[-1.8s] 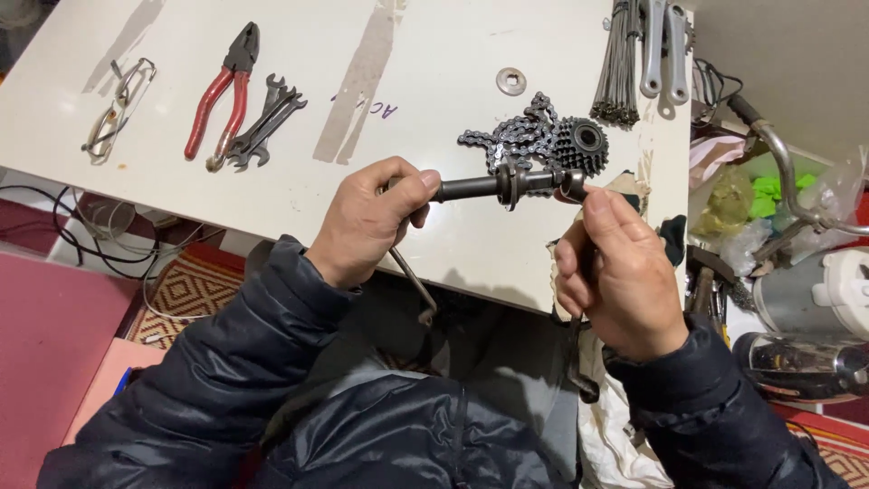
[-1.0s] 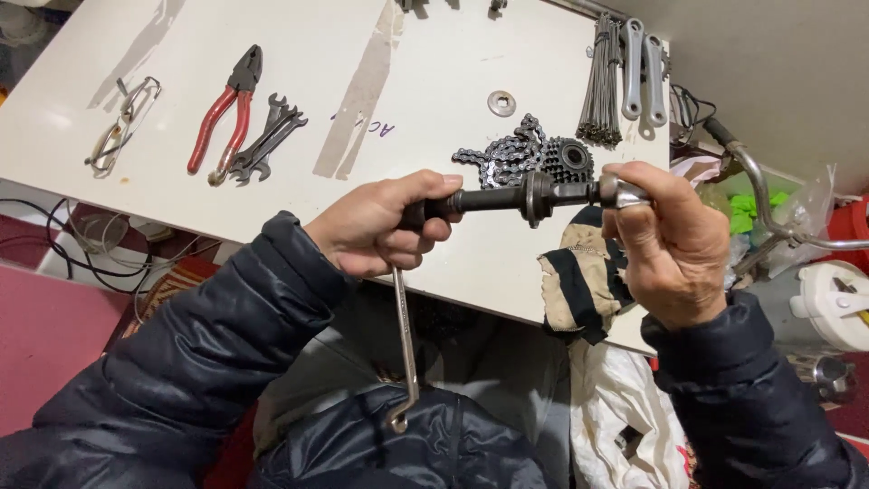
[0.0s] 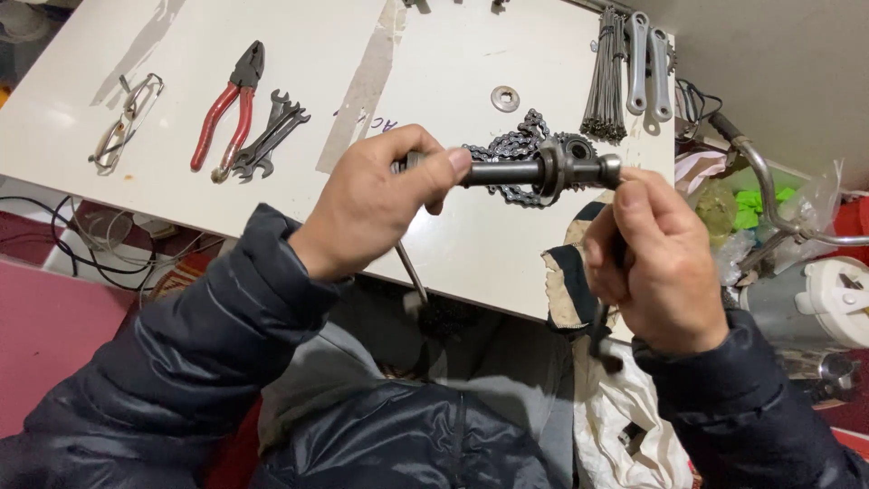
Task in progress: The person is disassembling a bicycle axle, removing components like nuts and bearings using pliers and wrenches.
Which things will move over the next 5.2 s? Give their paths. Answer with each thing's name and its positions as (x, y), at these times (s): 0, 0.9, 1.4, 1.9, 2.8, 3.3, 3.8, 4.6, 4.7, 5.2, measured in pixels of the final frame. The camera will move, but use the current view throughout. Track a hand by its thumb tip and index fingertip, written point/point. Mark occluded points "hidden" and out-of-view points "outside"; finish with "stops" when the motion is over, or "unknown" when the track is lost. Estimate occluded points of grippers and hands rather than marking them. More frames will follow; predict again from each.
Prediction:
black bicycle axle: (505, 173) (489, 174) (494, 180) (484, 175) (480, 182) (485, 181) (472, 206) (456, 189) (450, 184) (443, 176)
slim silver offset ring wrench: (407, 261) (391, 251) (400, 303) (399, 254) (394, 271) (395, 267) (388, 307) (400, 292) (398, 287) (399, 263)
darker large offset ring wrench: (607, 285) (594, 308) (613, 181) (587, 294) (598, 293) (589, 292) (626, 257) (547, 264) (547, 264) (527, 262)
small black axle nut: hidden hidden hidden hidden (581, 190) (587, 188) (572, 216) (536, 183) (533, 177) hidden
round flanged bearing cone: (550, 171) (530, 173) (534, 180) (525, 174) (521, 186) (528, 183) (512, 211) (492, 187) (485, 182) (472, 174)
left hand: (460, 162)/(450, 191) (450, 171)/(443, 183) (442, 155)/(438, 186) (438, 157)/(428, 195) (425, 153)/(418, 191) (435, 155)/(424, 201) (424, 175)/(420, 205) (421, 167)/(423, 198) (417, 167)/(417, 195) (412, 158)/(412, 180)
right hand: (629, 189)/(597, 174) (606, 185)/(586, 210) (607, 190)/(615, 156) (603, 190)/(574, 194) (605, 212)/(582, 214) (610, 208)/(579, 193) (652, 189)/(643, 167) (490, 242)/(500, 218) (498, 241)/(506, 215) (506, 157)/(500, 186)

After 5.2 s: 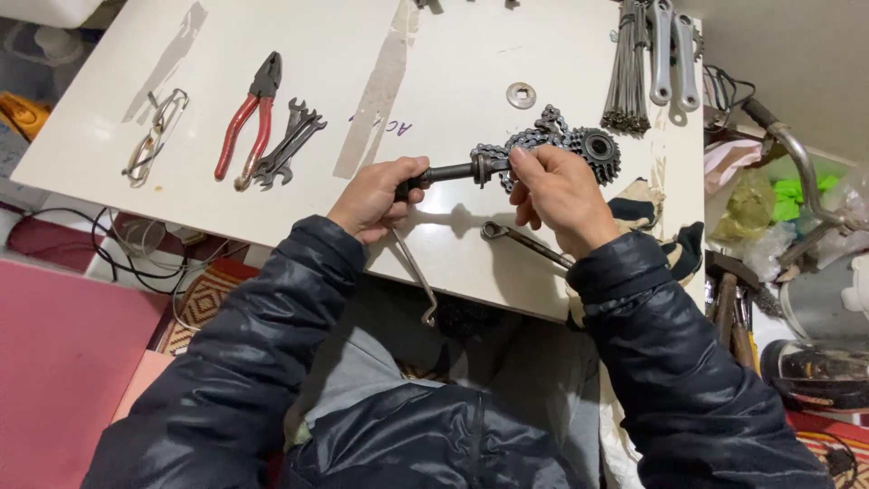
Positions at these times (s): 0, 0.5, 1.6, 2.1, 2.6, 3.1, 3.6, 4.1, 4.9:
right hand: (514, 151)/(510, 180) (519, 147)/(513, 158) (506, 181)/(508, 156) (509, 183)/(511, 161) (510, 184)/(509, 163) (506, 187)/(508, 165) (510, 175)/(508, 163) (515, 184)/(515, 157) (519, 164)/(515, 183)

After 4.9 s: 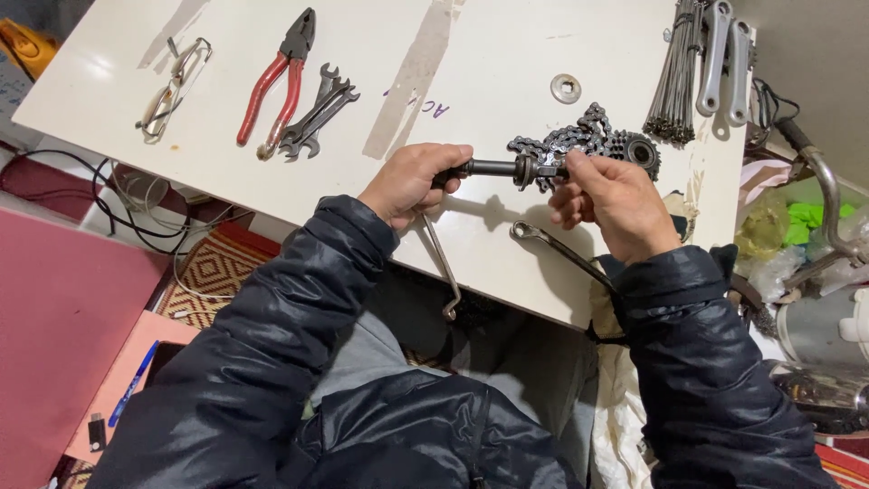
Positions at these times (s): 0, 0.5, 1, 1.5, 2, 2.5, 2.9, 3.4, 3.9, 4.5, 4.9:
small black axle nut: (565, 171) (571, 167) (542, 184) (514, 201) stops
round flanged bearing cone: (524, 170) (525, 168) (532, 164) (531, 162) (536, 162) (555, 157) (572, 159) (543, 110) (524, 119) stops
left hand: (467, 149)/(466, 171) (468, 148)/(467, 169) (467, 147)/(469, 166) (465, 146)/(465, 164) (463, 149)/(462, 166) (465, 148)/(463, 167) (462, 148)/(459, 167) (451, 159)/(453, 174) (459, 150)/(452, 169) (464, 141)/(461, 167) (421, 102)/(457, 147)
right hand: (567, 159)/(559, 178) (559, 176)/(569, 151) (515, 204)/(523, 198) (535, 173)/(540, 147) (527, 170)/(538, 148) (540, 172)/(556, 146) (556, 172)/(570, 143) (538, 129)/(546, 106) (528, 121)/(539, 93) (517, 179)/(517, 161) (513, 182)/(516, 172)

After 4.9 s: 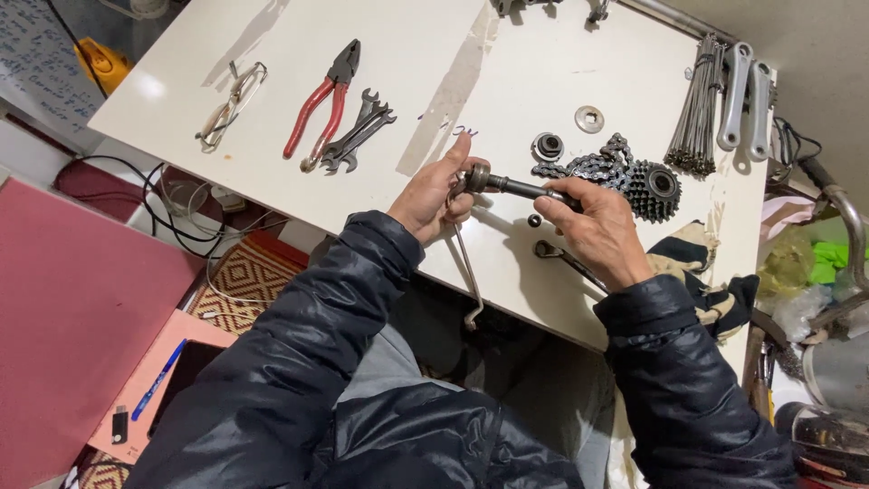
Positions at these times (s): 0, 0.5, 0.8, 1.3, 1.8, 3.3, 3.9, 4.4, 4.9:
black bicycle axle: (521, 189) (534, 183) (536, 191) (590, 201) (649, 235) (620, 242) (564, 233) (544, 216) (547, 238)
slim silver offset ring wrench: (467, 264) (470, 251) (477, 250) (477, 235) (471, 204) stops
darker large offset ring wrench: (585, 273) (585, 273) (585, 273) (585, 273) (595, 275) (437, 188) (443, 180) stops
left hand: (456, 127)/(485, 169) (473, 183)/(472, 151) (484, 173)/(478, 140) (486, 162)/(490, 139) (576, 268)/(584, 259) (433, 159)/(441, 158) (567, 217)/(571, 218) (560, 229)/(560, 182) (568, 254)/(557, 233)
right hand: (537, 202)/(539, 193) (553, 194)/(543, 197) (555, 202)/(531, 209) (609, 218)/(580, 219) (667, 246)/(636, 241) (634, 263)/(612, 255) (572, 253)/(557, 248) (593, 239)/(582, 239) (612, 232)/(599, 242)

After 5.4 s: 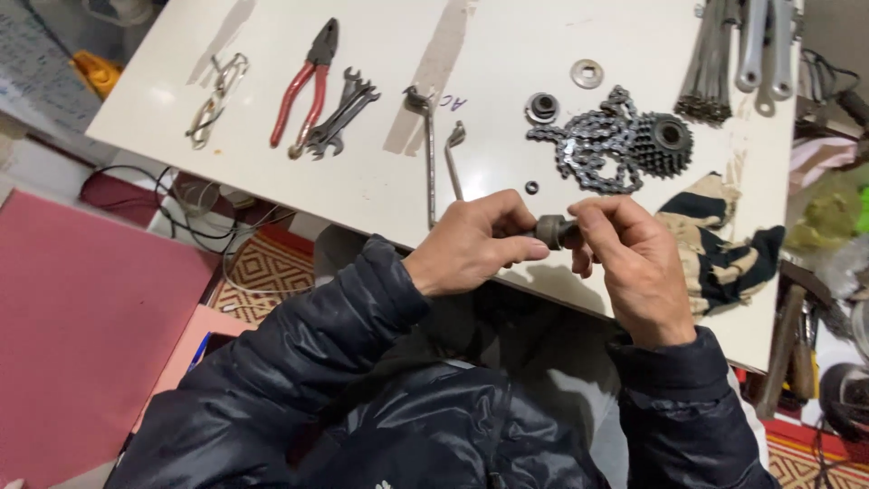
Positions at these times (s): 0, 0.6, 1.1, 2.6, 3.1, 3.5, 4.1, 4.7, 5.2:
black bicycle axle: (527, 230) (516, 237) (521, 243) (573, 226) (567, 223) (566, 223) (556, 224) stops
pair of small open-end wrenches: (345, 117) (345, 117) (345, 117) (345, 117) (345, 117) (338, 97) (334, 110) (388, 145) (383, 148)
left hand: (541, 250)/(531, 231) (509, 249)/(510, 232) (511, 250)/(509, 242) (438, 191)/(424, 178) (343, 138)/(333, 118) (334, 122)/(316, 117) (341, 112)/(335, 118) (393, 159)/(387, 153) (334, 127)/(319, 124)
right hand: (585, 211)/(572, 215) (589, 220)/(572, 225) (551, 249)/(543, 232) (578, 243)/(582, 237) (574, 249)/(578, 236) (573, 249)/(577, 234) (567, 249)/(571, 234) (565, 249)/(573, 241) (567, 255)/(571, 242)

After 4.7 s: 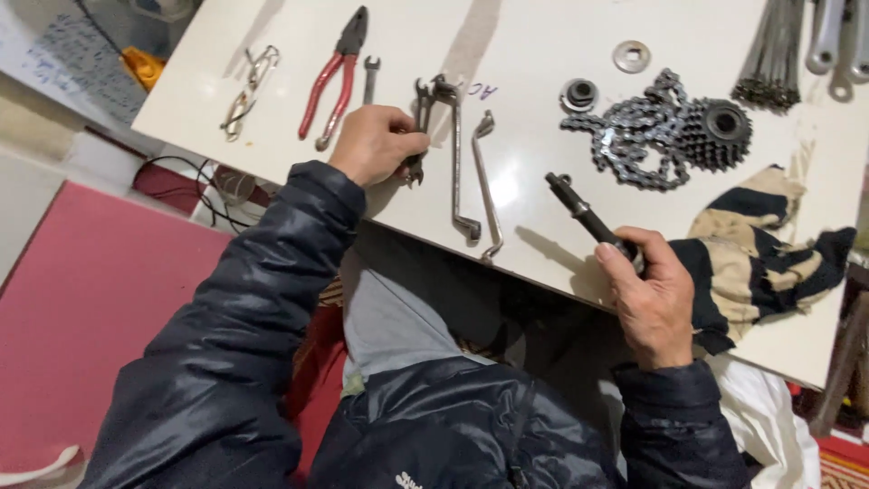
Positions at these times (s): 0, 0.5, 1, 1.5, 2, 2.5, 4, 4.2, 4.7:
black bicycle axle: (596, 225) (591, 225) (581, 222) (591, 218) (570, 218) (565, 232) (571, 219) (585, 221) (604, 247)
single small open-end wrench: (369, 87) (369, 106) (371, 102) (392, 101) (488, 181) (505, 197) (376, 128) (377, 124) (356, 125)
left hand: (423, 148)/(418, 142) (365, 115)/(351, 112) (365, 125)/(348, 125) (426, 113)/(412, 116) (505, 175)/(508, 181) (510, 182)/(509, 188) (374, 152)/(359, 138) (371, 140)/(358, 130) (343, 139)/(338, 137)
right hand: (601, 247)/(610, 238) (603, 254)/(609, 239) (593, 250)/(599, 236) (599, 241)/(605, 237) (582, 245)/(573, 231) (584, 253)/(556, 247) (582, 238)/(595, 231) (593, 240)/(613, 224) (593, 267)/(648, 242)

